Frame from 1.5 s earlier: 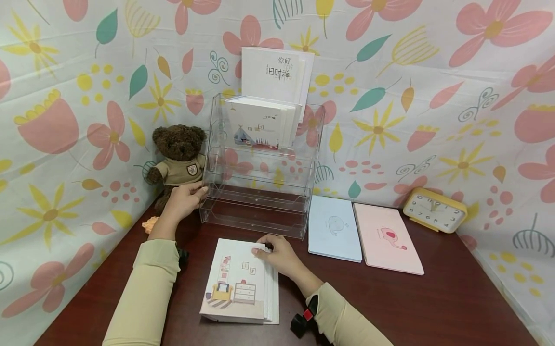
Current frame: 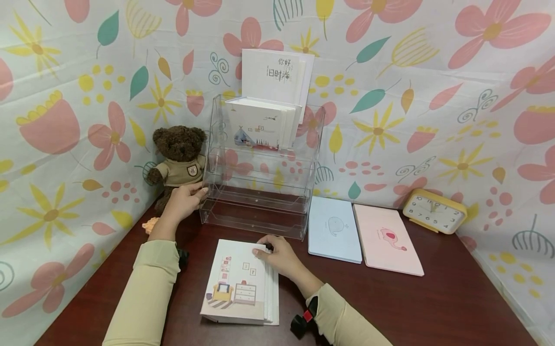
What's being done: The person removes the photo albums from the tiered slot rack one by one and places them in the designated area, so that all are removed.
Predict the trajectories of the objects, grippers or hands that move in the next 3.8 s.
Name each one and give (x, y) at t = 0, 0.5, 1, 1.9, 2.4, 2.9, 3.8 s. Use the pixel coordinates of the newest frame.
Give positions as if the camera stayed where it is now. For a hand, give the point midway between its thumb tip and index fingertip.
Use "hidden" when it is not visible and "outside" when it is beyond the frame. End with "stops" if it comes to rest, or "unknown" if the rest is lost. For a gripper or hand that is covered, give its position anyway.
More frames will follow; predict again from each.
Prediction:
right hand: (263, 248) (258, 244) (249, 247) (257, 234) (262, 204) (276, 145) (262, 115)

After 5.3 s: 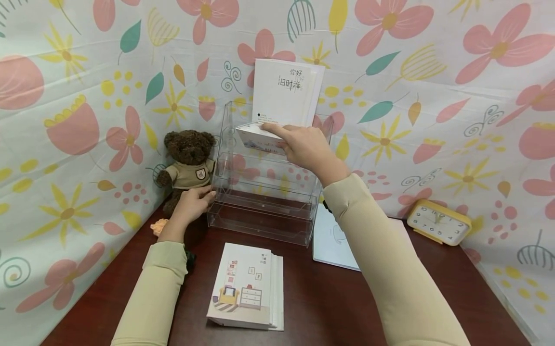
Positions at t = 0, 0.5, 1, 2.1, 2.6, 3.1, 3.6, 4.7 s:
photo album with blue tent cover: (266, 139) (265, 138) (269, 129) (294, 195) (304, 209) (318, 216) (322, 215) (321, 263)
right hand: (279, 135) (282, 134) (288, 130) (323, 198) (333, 213) (348, 220) (353, 217) (340, 237)

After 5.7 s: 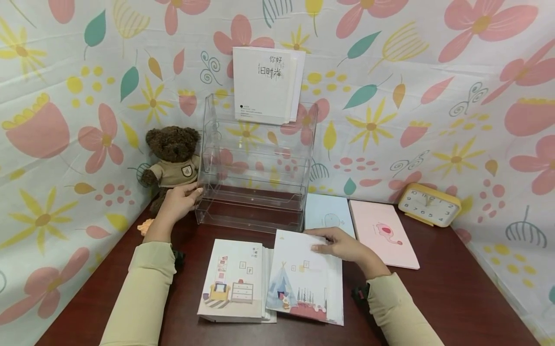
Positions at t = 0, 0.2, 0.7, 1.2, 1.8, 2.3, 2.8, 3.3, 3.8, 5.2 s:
photo album with blue tent cover: (305, 276) (305, 277) (303, 281) (303, 281) (300, 284) (299, 292) stops
right hand: (315, 241) (314, 243) (312, 248) (312, 249) (307, 253) (307, 256) (307, 256) (309, 238) (324, 216) (302, 145)

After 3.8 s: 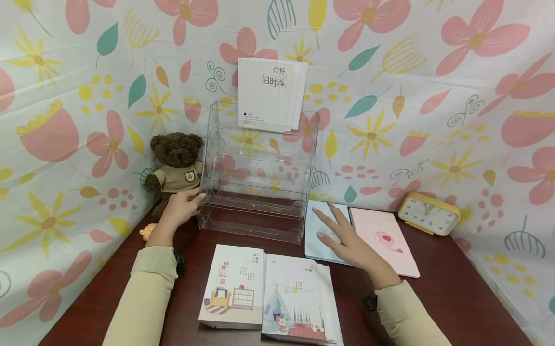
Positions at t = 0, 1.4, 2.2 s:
right hand: (325, 222) (305, 151) (278, 82)

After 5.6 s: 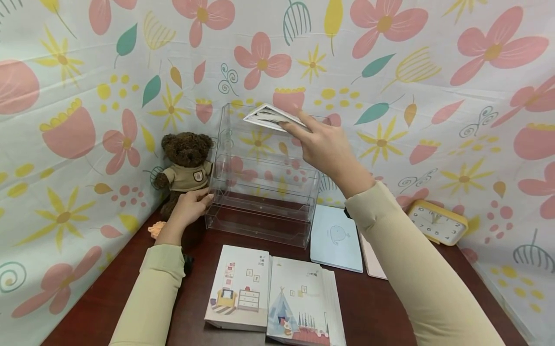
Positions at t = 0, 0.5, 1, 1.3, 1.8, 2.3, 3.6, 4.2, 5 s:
white photo album with Chinese lettering: (276, 119) (285, 127) (295, 144) (296, 162) (298, 181) (302, 185) (368, 222) (391, 247) (383, 292)
right hand: (300, 128) (310, 139) (324, 161) (328, 184) (331, 206) (336, 211) (406, 237) (425, 244) (407, 261)

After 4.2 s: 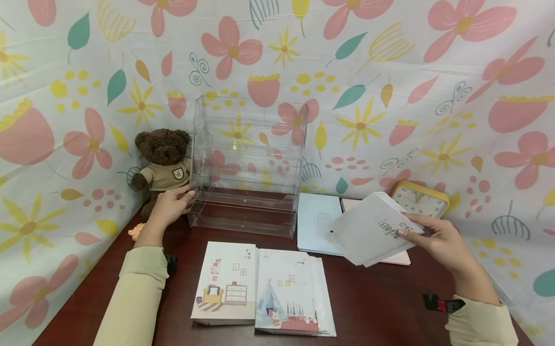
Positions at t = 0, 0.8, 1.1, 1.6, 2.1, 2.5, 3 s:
white photo album with Chinese lettering: (373, 231) (367, 275) (365, 276) (364, 280) (362, 285) (360, 289) (357, 292)
right hand: (405, 225) (389, 244) (386, 244) (382, 246) (375, 251) (368, 255) (361, 258)

